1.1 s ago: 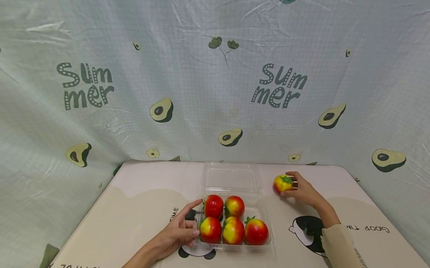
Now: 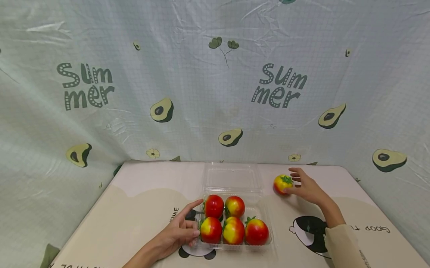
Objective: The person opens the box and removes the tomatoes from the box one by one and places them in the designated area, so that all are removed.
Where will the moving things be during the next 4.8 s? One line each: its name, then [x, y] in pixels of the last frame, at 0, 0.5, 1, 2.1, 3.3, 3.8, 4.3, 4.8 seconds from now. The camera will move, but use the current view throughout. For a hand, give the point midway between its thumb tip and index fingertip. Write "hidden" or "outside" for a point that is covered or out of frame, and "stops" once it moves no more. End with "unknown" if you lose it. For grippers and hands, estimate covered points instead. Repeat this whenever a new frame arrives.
right hand: [282, 179] [282, 175] [279, 173] [256, 185] [246, 216] [246, 223] [245, 228] [245, 230]

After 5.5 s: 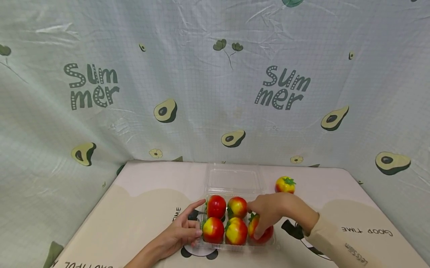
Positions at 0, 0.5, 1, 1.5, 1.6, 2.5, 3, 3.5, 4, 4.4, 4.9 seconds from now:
red and yellow tomato: [261, 231] [262, 221] [266, 212] [272, 205] [274, 204] [283, 187] [290, 180] [295, 176] [303, 173] [307, 172] [308, 173]
red and yellow tomato: [237, 207] [247, 210] [251, 213] stops
right hand: [249, 227] [253, 219] [256, 211] [263, 204] [265, 203] [277, 187] [285, 179] [290, 176] [297, 172] [302, 171] [303, 172]

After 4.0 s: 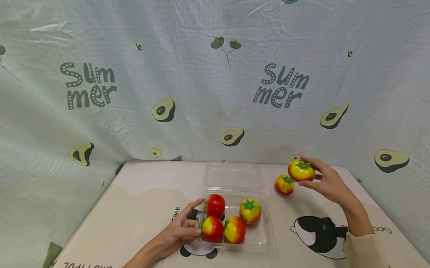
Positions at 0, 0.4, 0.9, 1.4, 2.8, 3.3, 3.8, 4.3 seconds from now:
red and yellow tomato: [302, 172] [306, 171] [307, 172] [308, 174] [305, 180] [304, 183] stops
right hand: [296, 170] [301, 170] [302, 171] [302, 172] [302, 181] stops

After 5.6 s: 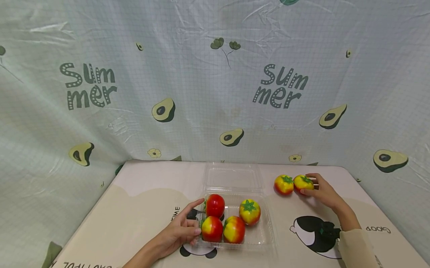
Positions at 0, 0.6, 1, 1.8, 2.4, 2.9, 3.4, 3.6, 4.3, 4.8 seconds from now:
right hand: [301, 183] [300, 183] [300, 183] [300, 183] [301, 184] [304, 182] [304, 178] [300, 175] [285, 173] [276, 177]

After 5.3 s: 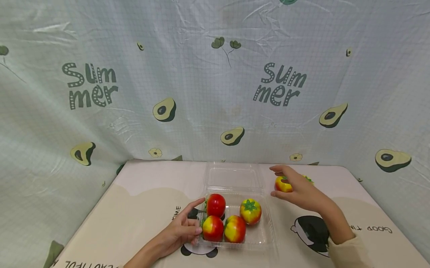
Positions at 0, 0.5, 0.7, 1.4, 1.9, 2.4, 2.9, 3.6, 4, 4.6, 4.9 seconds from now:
right hand: [268, 180] [259, 188] [256, 191] [248, 200] [246, 204] [245, 207] [244, 211] stops

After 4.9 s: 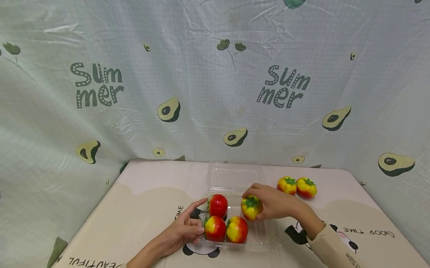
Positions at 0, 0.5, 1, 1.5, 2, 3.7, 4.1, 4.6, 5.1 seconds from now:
red and yellow tomato: [252, 207] [254, 205] [257, 200] [262, 198] [268, 196] [284, 186] [288, 185] [296, 182] [303, 180]
right hand: [245, 210] [247, 207] [250, 202] [256, 198] [262, 196] [279, 186] [284, 184] [290, 181] [298, 180]

